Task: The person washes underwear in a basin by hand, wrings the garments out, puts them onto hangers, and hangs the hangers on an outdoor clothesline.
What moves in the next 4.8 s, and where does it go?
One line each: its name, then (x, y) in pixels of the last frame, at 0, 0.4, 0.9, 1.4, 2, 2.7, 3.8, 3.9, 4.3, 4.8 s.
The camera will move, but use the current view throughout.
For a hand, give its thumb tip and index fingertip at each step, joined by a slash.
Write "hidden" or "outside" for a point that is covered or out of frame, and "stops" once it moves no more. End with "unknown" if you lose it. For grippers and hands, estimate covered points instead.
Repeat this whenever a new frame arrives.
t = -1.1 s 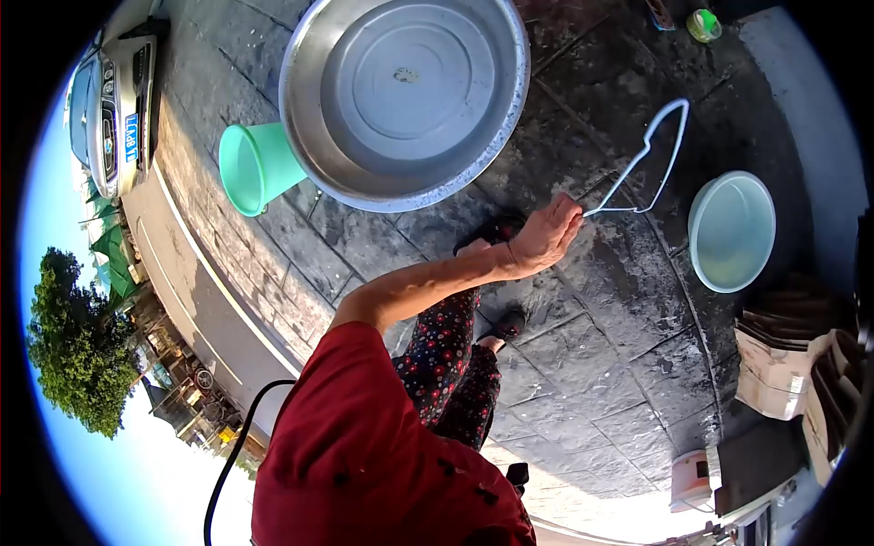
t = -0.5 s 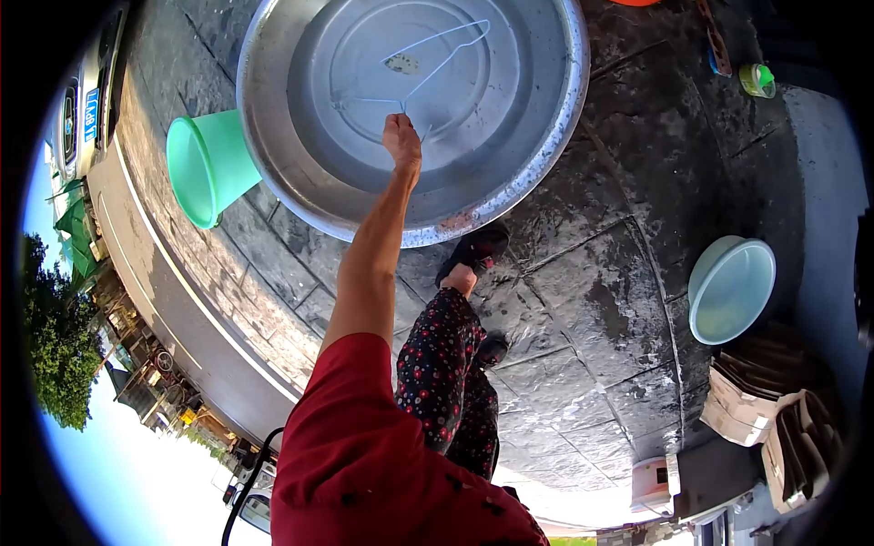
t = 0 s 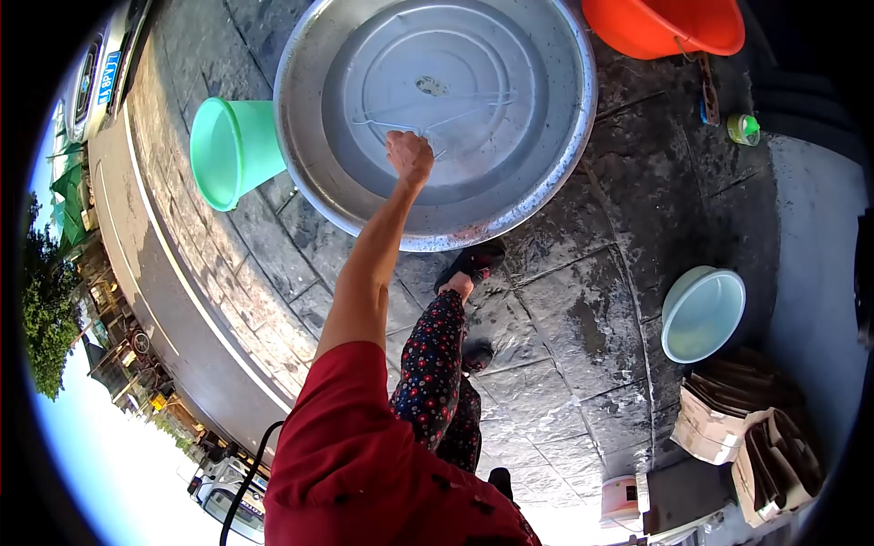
light blue wire hanger: (432, 117) (346, 22) (669, 338) outside outside outside outside outside outside outside
left hand: (417, 139)/(414, 140) (282, 98)/(291, 80) (455, 427)/(445, 362) outside outside outside outside outside outside outside
right hand: (536, 455)/(529, 447) outside/(514, 545) outside outside outside outside outside outside outside outside

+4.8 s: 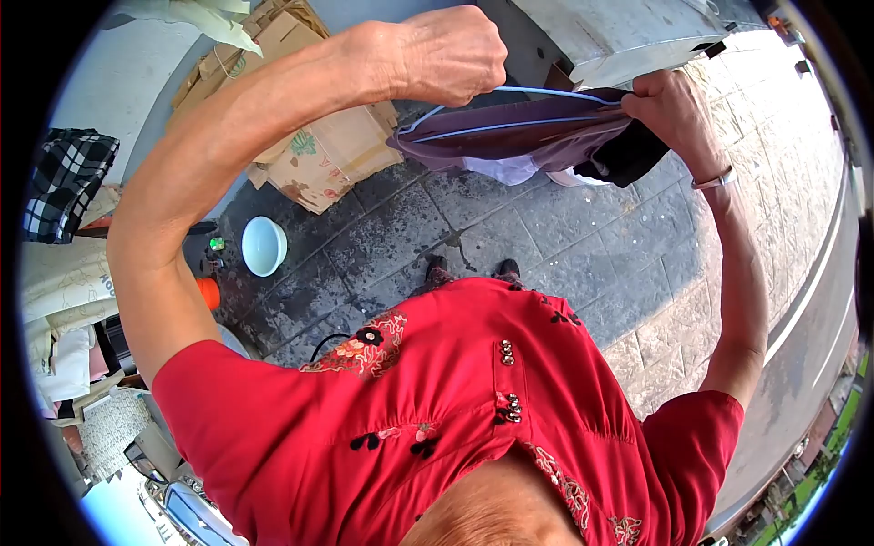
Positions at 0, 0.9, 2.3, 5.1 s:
light blue wire hanger: (505, 108) (386, 3) hidden hidden
mauve underwear: (516, 138) (444, 67) hidden hidden
small black garment: (628, 156) (612, 129) (671, 168) hidden
left hand: (464, 81)/(451, 71) outside unknown
right hand: (631, 91)/(646, 98) (617, 43)/(669, 63) (729, 102)/(726, 93) unknown

